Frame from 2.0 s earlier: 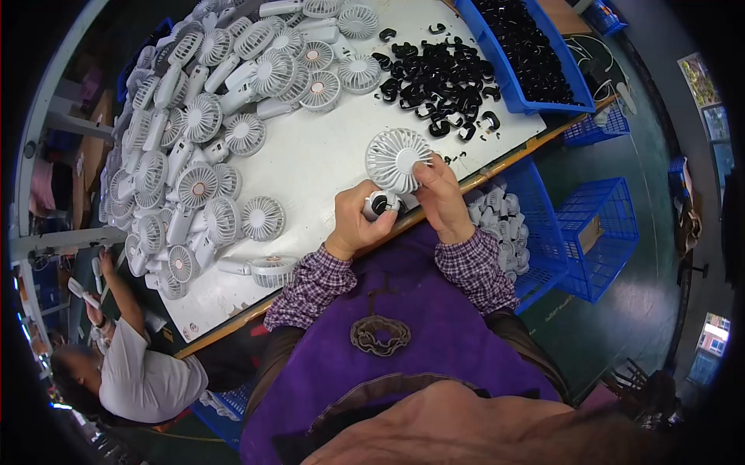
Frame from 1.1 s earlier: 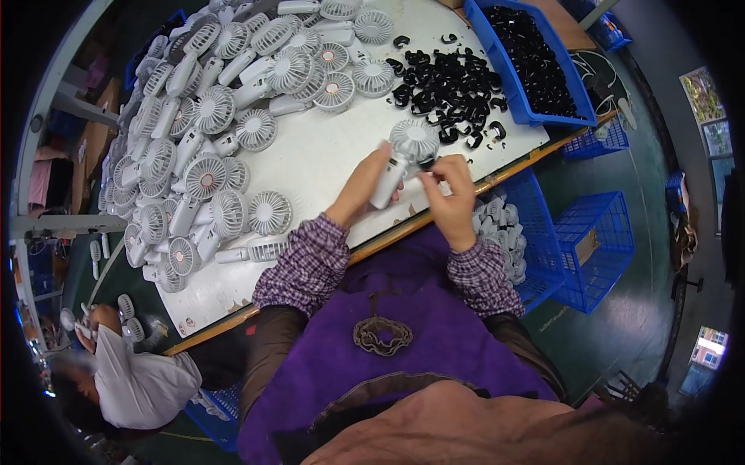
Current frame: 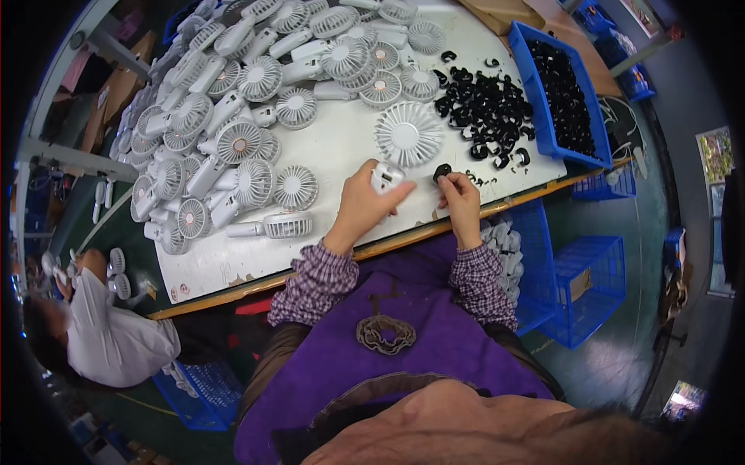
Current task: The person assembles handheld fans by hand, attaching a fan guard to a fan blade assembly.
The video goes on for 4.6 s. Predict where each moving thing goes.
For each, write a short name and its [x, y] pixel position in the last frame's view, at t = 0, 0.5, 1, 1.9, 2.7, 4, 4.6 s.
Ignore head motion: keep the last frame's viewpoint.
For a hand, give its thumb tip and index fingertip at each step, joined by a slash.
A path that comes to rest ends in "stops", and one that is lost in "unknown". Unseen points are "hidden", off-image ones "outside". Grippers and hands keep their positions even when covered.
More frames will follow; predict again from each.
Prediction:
white handheld fan: [400, 149] [409, 169] [415, 182] [414, 185] [426, 203] hidden hidden
white handheld fan: [275, 227] [275, 227] [275, 227] [275, 227] [275, 227] [275, 227] [289, 234]
black plastic clip: [442, 173] [408, 196] [404, 202] [405, 203] [407, 201] hidden hidden
left hand: [410, 187]/[393, 181] [402, 198]/[393, 192] [410, 212]/[394, 202] [417, 215]/[403, 208] [389, 184]/[418, 215] [391, 256]/[393, 264] [271, 249]/[266, 227]
right hand: [441, 180]/[442, 181] [423, 206]/[423, 203] [419, 215]/[419, 208] [421, 214]/[424, 208] [450, 201]/[442, 168] [485, 306]/[492, 298] [508, 218]/[502, 215]

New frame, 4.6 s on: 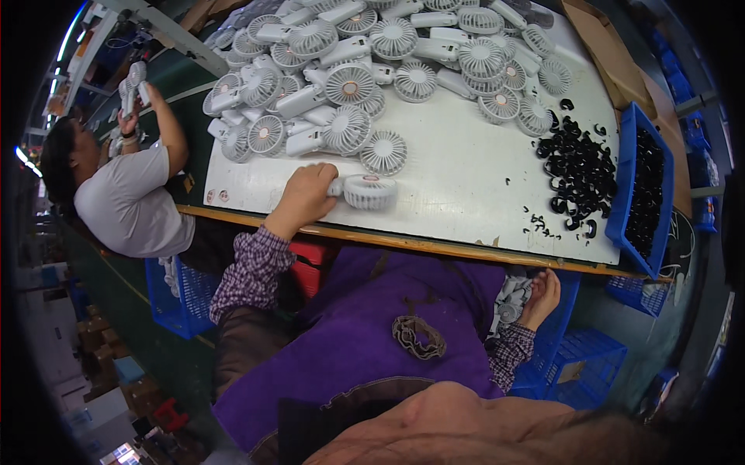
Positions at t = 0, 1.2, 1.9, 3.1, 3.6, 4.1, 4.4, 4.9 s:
white handheld fan: [359, 191] [486, 240] [507, 227] [514, 193] [503, 208] [510, 216] [510, 229] [509, 320]
black plastic clip: [573, 222] [573, 222] [573, 222] [525, 230] [483, 224] [500, 222] [503, 236] hidden
left hand: [331, 196]/[337, 173] [470, 249]/[462, 236] [481, 241]/[478, 244] [501, 223]/[496, 215] [491, 229]/[479, 226] [486, 211]/[498, 248] [482, 248]/[487, 273] [453, 272]/[453, 280]
right hand: [552, 275]/[548, 269] [498, 230]/[496, 209] [526, 216]/[536, 196] [533, 241]/[532, 235] [495, 243]/[490, 246] [528, 211]/[528, 199] [515, 242]/[505, 214] [527, 319]/[521, 308]

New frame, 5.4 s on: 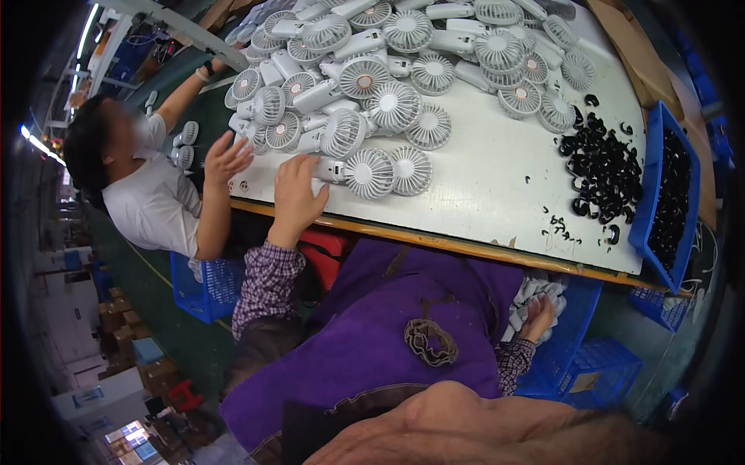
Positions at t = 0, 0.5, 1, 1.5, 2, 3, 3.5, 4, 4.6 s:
white handheld fan: [356, 173] [432, 172] [479, 202] [472, 233] [482, 212] [504, 205] [531, 194] [528, 216] [527, 226]
black plastic clip: [612, 234] [612, 234] [612, 234] [612, 234] [612, 234] [612, 229] [517, 224] [499, 230] [503, 219]
left hand: [324, 186]/[317, 159] [416, 190]/[409, 166] [456, 227]/[460, 190] [430, 245]/[446, 227] [448, 226]/[453, 209] [487, 222]/[489, 222] [515, 231]/[509, 213] [507, 240]/[501, 230] [503, 199]/[510, 233]
right hand: [548, 298]/[546, 294] [461, 203]/[478, 176] [499, 200]/[513, 183] [525, 237]/[528, 221] [530, 211]/[530, 200] [610, 243]/[613, 235] [534, 242]/[526, 239] [518, 248]/[512, 250] [539, 242]/[543, 226]

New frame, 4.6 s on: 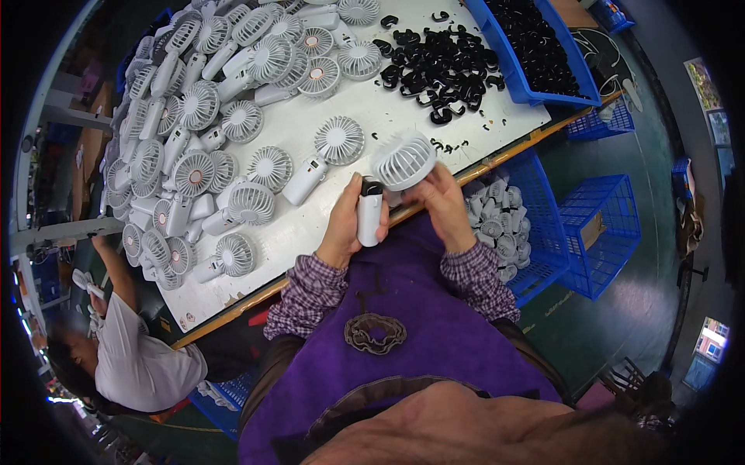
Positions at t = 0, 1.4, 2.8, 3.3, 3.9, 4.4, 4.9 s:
white handheld fan: [327, 156] [330, 151] [355, 185] [349, 165] [372, 165] [398, 187] [401, 184]
black plastic clip: hidden hidden hidden [440, 113] [369, 193] [390, 203] [392, 198]
left hand: [356, 174]/[387, 194] [321, 183]/[302, 162] [353, 198]/[357, 203] [350, 187]/[355, 179] [377, 194]/[370, 192] [386, 179]/[414, 219] [383, 212]/[409, 230]
right hand: [418, 180]/[414, 162] [508, 197]/[505, 197] [439, 119]/[436, 110] [446, 108]/[442, 108] [390, 201]/[390, 202] [413, 157]/[400, 131] [409, 195]/[385, 176]

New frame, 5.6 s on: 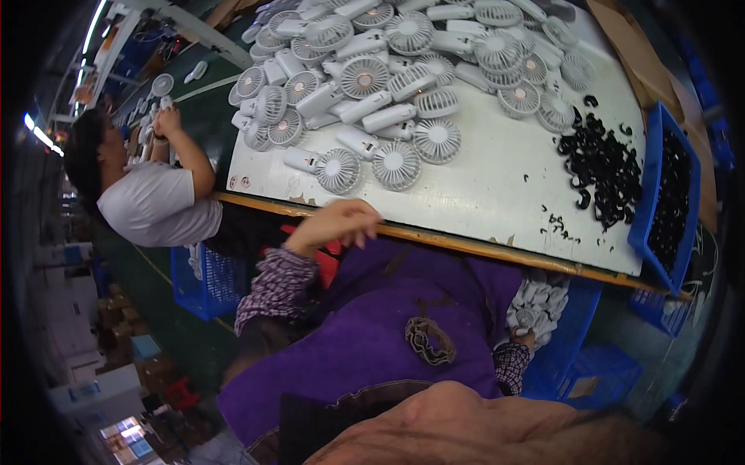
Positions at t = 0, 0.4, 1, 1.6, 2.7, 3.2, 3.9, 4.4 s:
white handheld fan: [326, 167] [334, 171] [515, 249] [477, 194] [511, 207] [511, 211] [571, 275] [515, 365]
black plastic clip: [583, 199] [583, 199] [583, 199] [586, 198] [493, 212] [504, 221] [563, 278] hidden
left hand: [374, 220]/[379, 220] [310, 184]/[313, 159] [493, 268]/[496, 236] [467, 190]/[464, 205] [497, 197]/[497, 219] [487, 229]/[497, 255] [550, 277]/[544, 299] [462, 277]/[456, 281]
right hand: [537, 323]/[533, 321] [544, 287]/[544, 287] [537, 242]/[545, 225] [581, 215]/[584, 205] [529, 234]/[531, 215] [530, 215]/[522, 192] [575, 294]/[567, 259] [522, 362]/[520, 355]

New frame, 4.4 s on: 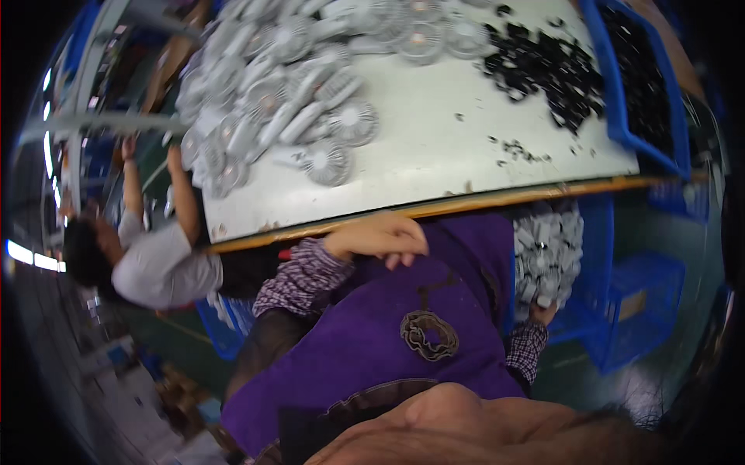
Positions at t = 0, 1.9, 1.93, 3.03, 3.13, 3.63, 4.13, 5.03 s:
white handheld fan: [317, 162] [422, 121] [423, 123] [450, 151] [441, 154] [484, 179] [494, 183] hidden
black plastic clip: hidden [433, 158] [429, 158] [442, 166] [436, 167] [474, 190] [482, 191] hidden
left hand: [417, 243]/[417, 249] [419, 164]/[415, 145] [420, 168]/[417, 147] [432, 172]/[455, 190] [425, 189]/[448, 204] [467, 205]/[474, 225] [473, 216]/[476, 235] [277, 126]/[267, 109]
right hand: [551, 292]/[546, 286] [446, 166]/[444, 162] [439, 171]/[437, 168] [458, 126]/[466, 109] [459, 151]/[460, 123] [497, 193]/[474, 166] [501, 204]/[476, 161] [547, 253]/[542, 255]

